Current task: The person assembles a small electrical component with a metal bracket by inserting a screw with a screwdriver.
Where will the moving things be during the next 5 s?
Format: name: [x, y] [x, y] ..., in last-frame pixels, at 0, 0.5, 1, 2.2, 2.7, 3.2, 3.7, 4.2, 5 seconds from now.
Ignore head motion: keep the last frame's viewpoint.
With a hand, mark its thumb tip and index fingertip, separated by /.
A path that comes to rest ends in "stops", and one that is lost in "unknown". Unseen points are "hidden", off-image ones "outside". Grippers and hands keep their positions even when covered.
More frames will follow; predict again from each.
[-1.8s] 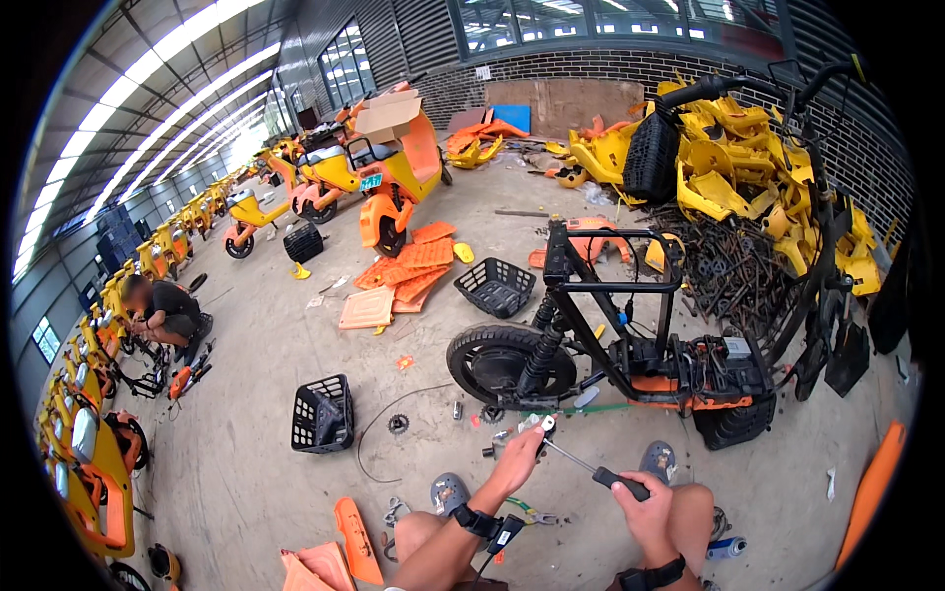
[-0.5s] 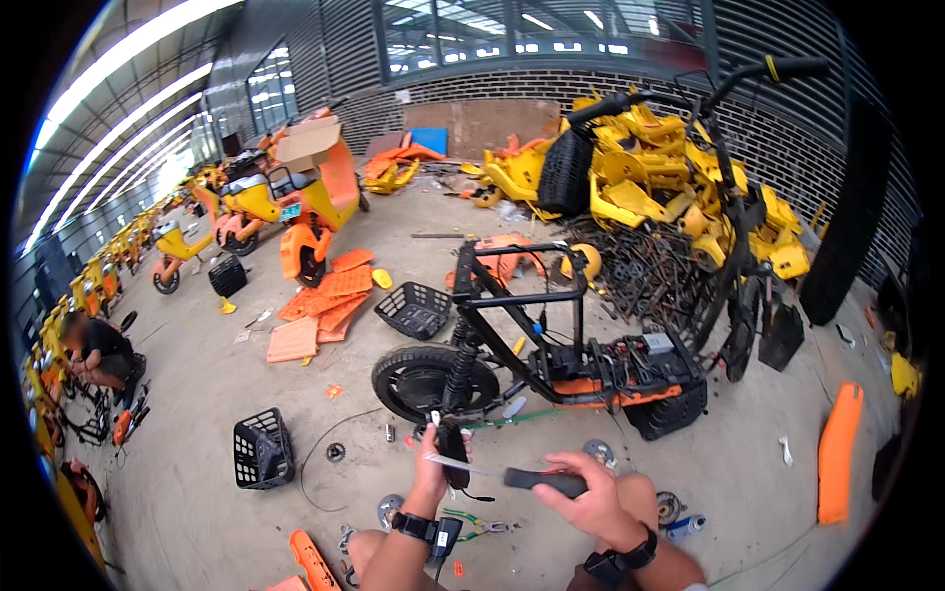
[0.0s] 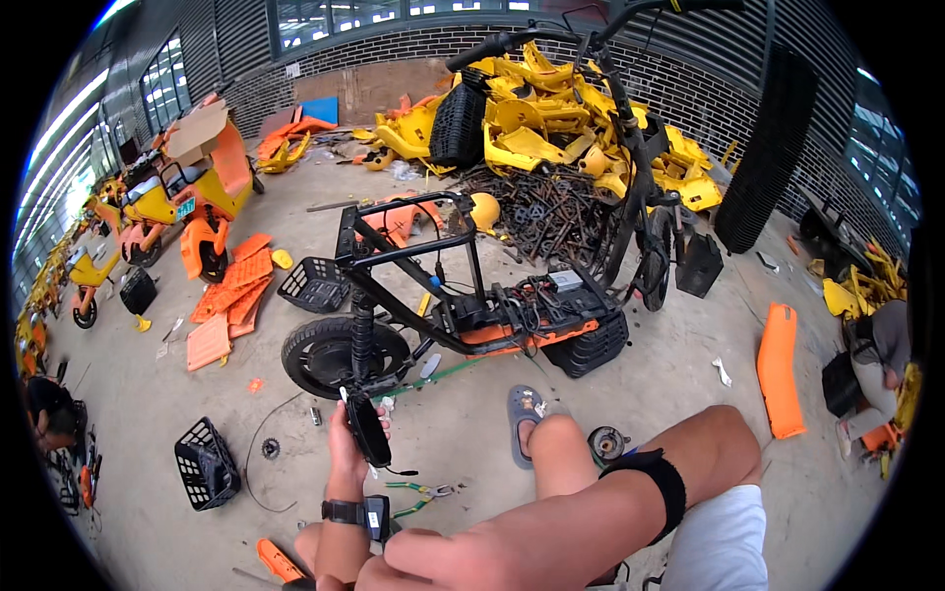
black electrical component with metal bracket and cable: [368, 430] [372, 430] [374, 431] [354, 430] [353, 433] [357, 432] [351, 435] [347, 437] [342, 439]
screwdriver with black and red handle: [404, 482] [345, 582] [369, 574] [455, 451] [473, 466] [489, 478] [503, 489] [484, 499] [481, 503]
left hand: [338, 402]/[369, 399] [344, 401]/[375, 402] [344, 402]/[373, 400] [340, 403]/[351, 404] [344, 406]/[353, 406] [349, 407]/[358, 406] [343, 406]/[354, 404] [338, 406]/[347, 403] [333, 408]/[341, 399]
right hand: outside outside outside [467, 455]/[462, 461] [496, 475]/[503, 474] [488, 481]/[493, 478] [501, 494]/[507, 494] [484, 505]/[492, 504] [478, 509]/[487, 508]

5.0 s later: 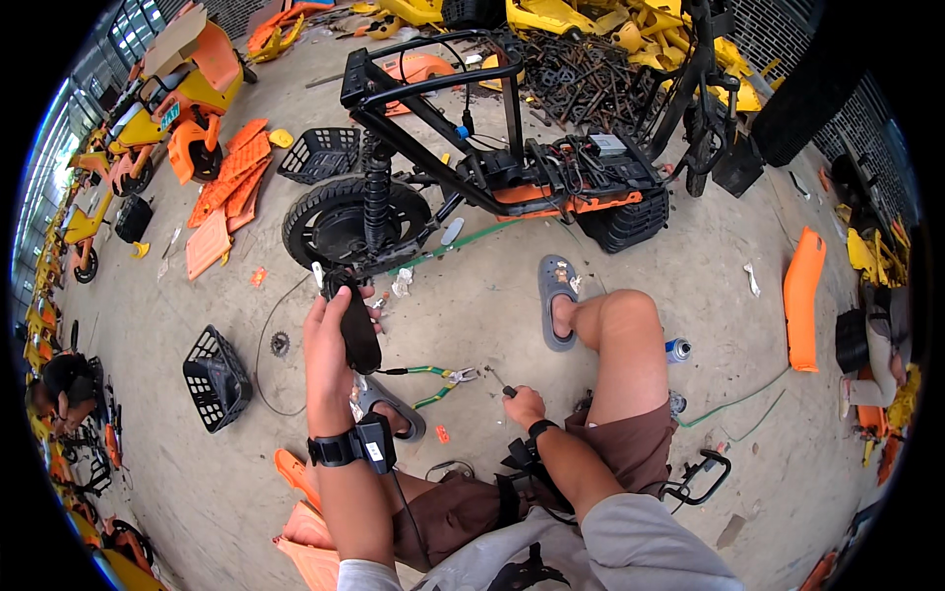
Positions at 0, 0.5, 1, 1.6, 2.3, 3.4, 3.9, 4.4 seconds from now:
black electrical component with metal bracket and cable: [356, 328] [354, 329] [354, 331] [344, 320] [410, 286] stops
screwdriver with black and red handle: [508, 390] [509, 389] [508, 386] [462, 312] [487, 349] [481, 357] stops
left hand: [342, 289]/[352, 276] [341, 291]/[350, 278] [339, 291]/[350, 283] [307, 284]/[337, 273] [362, 272]/[387, 245] [357, 267]/[380, 239] [395, 297]/[387, 246] [398, 301]/[382, 250]
right hand: [505, 398]/[514, 395] [508, 397]/[515, 395] [507, 391]/[514, 389] [479, 326]/[464, 320] [515, 355]/[482, 360] [506, 365]/[479, 364] stops

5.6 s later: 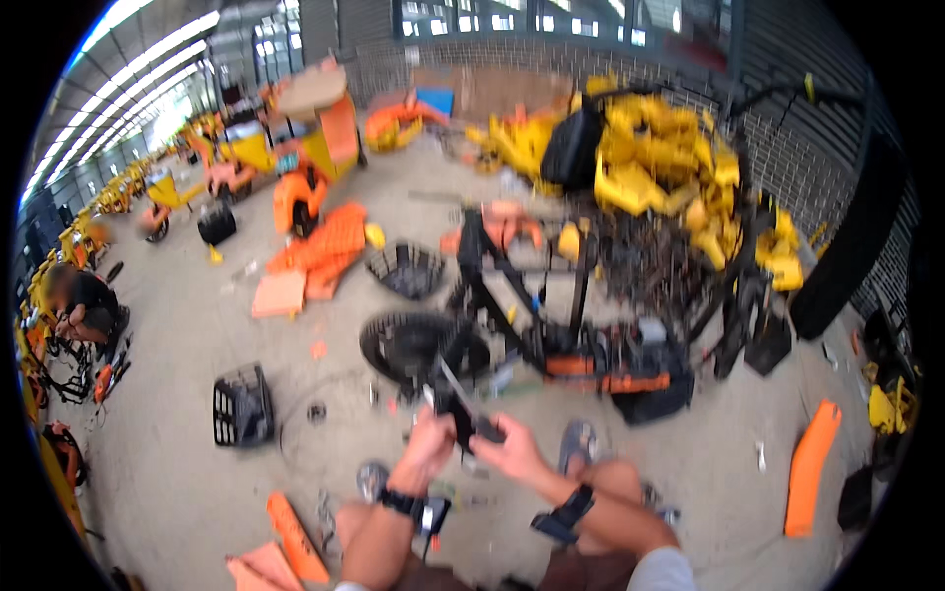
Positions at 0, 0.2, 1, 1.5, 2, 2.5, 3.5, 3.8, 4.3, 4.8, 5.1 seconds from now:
black electrical component with metal bracket and cable: [456, 417] [449, 414] [460, 419] [473, 423] [483, 431] [487, 430] [495, 417] [490, 416] [490, 422] [486, 419] [474, 409]
screwdriver with black and red handle: [478, 423] [476, 418] [474, 420] [501, 406] [512, 411] [518, 411] [535, 402] [530, 404] [525, 407] [530, 402] [552, 446]
left hand: [457, 432]/[461, 394] [457, 436]/[462, 401] [465, 431]/[467, 407] [466, 436]/[462, 389] [472, 442]/[474, 399] [475, 435]/[475, 399] [476, 420]/[484, 417] [475, 420]/[477, 408] [478, 427]/[487, 403] [472, 416]/[483, 393] [458, 402]/[470, 382]
right hand: [471, 442]/[480, 437] [458, 433]/[467, 426] [460, 443]/[473, 430] [485, 419]/[488, 409] [492, 427]/[497, 417] [499, 427]/[502, 415] [509, 415]/[518, 401] [508, 412]/[509, 404] [508, 416]/[502, 406] [516, 412]/[514, 400] [557, 469]/[544, 442]

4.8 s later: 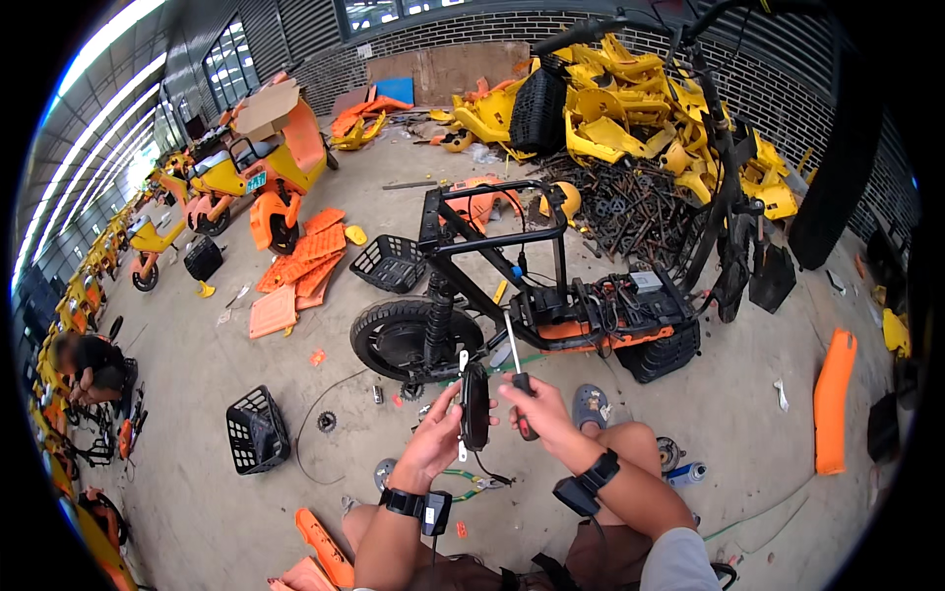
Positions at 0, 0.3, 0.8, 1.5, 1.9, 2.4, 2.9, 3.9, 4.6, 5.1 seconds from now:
black electrical component with metal bracket and cable: [474, 405] [461, 397] [457, 399] [457, 402] [456, 405] [458, 408] [462, 405] [460, 405] [459, 404] [453, 409]
screwdriver with black and red handle: [520, 380] [549, 423] [531, 433] [526, 435] [529, 438] [534, 428] [537, 425] [533, 426] [531, 427] [526, 429]
left hand: [457, 405]/[468, 379] [441, 393]/[453, 369] [441, 393]/[450, 372] [445, 397]/[454, 376] [450, 401]/[453, 378] [454, 407]/[457, 385] [457, 405]/[461, 380] [451, 399]/[455, 379] [453, 402]/[456, 378] [447, 406]/[449, 383]
right hand: [505, 392]/[504, 380] [557, 447]/[541, 419] [552, 449]/[551, 431] [550, 451]/[549, 432] [551, 450]/[546, 436] [569, 428]/[565, 421] [589, 417]/[581, 407] [574, 423]/[571, 414] [572, 432]/[570, 416] [566, 427]/[561, 418]

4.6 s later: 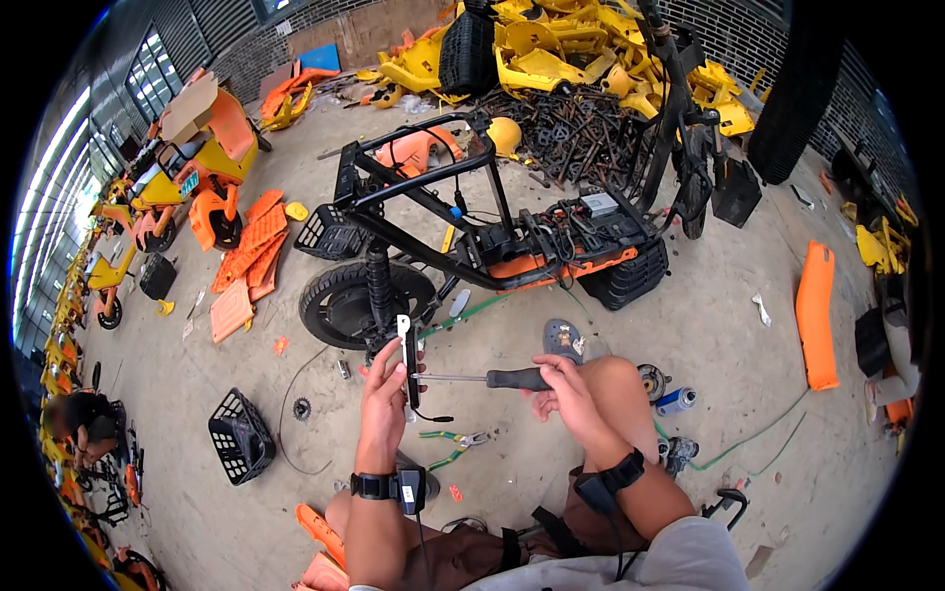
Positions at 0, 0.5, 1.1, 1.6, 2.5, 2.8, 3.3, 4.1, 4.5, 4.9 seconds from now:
black electrical component with metal bracket and cable: [411, 366] [406, 372] [398, 387] [418, 375] [405, 368] [407, 374] [408, 378] [421, 377] [389, 370] [369, 384]
screwdriver with black and red handle: [495, 378] [489, 381] [478, 390] [502, 382] [488, 380] [493, 381] [491, 385] [518, 377] [528, 374] [536, 470]
left hand: [403, 366]/[402, 338] [398, 372]/[397, 346] [388, 383]/[389, 359] [409, 368]/[412, 345] [396, 363]/[395, 338] [399, 368]/[397, 343] [396, 371]/[399, 349] [413, 371]/[417, 354] [369, 352]/[393, 352] [350, 364]/[374, 359]
right hand: [540, 377]/[535, 359] [532, 372]/[526, 363] [524, 374]/[519, 362] [546, 365]/[537, 363] [536, 370]/[525, 367] [534, 379]/[532, 373] [529, 386]/[527, 382] [562, 358]/[559, 373] [537, 380]/[528, 391] [539, 463]/[533, 472]

